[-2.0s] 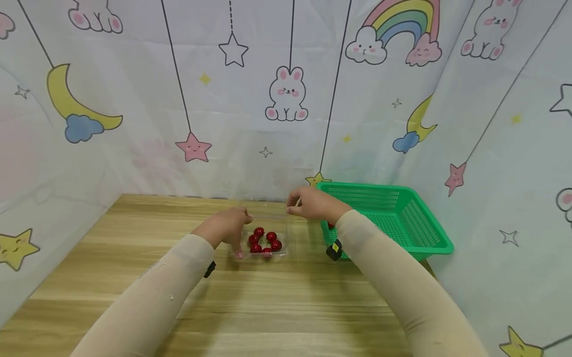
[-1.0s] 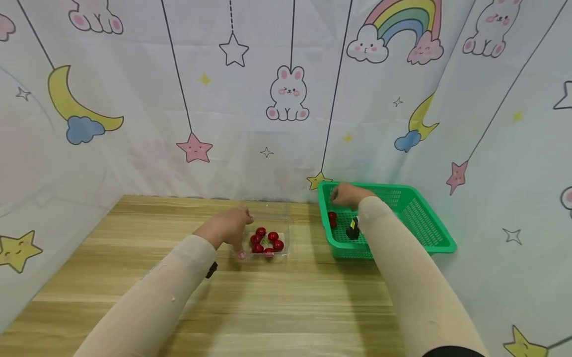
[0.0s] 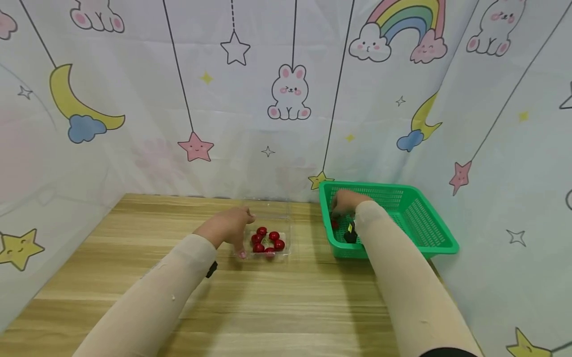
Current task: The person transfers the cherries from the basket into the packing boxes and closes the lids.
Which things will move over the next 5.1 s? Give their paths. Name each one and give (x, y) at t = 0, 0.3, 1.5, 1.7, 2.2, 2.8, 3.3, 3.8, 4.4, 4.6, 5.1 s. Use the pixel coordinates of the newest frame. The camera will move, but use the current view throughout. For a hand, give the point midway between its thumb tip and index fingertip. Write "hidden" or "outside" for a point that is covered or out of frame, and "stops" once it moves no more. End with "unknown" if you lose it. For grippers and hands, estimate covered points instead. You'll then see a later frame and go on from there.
red cherry: (334, 213) (334, 200) (267, 241) stops
red cherry: (335, 223) (335, 223) (335, 223) (335, 223) (335, 223) (335, 223) (335, 223) (335, 220) (311, 201) (290, 216) (255, 242)
right hand: (325, 212) (327, 199) (263, 235) (270, 225) (314, 202) (326, 214) (324, 223) (325, 219) (304, 204) (285, 219) (252, 241)

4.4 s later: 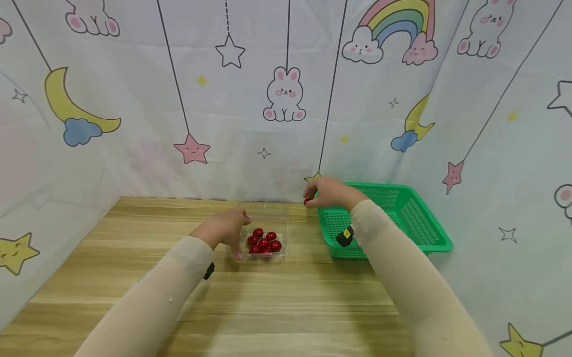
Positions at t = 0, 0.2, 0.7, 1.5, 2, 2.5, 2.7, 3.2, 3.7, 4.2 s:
red cherry: (307, 201) (286, 217) (250, 243) (247, 249) stops
left hand: (245, 238) (245, 237) (245, 237) (244, 231) (229, 218) (233, 218) (233, 219) (233, 220) (232, 217) (232, 207)
right hand: (300, 204) (281, 220) (249, 242) (274, 211) (283, 212) stops

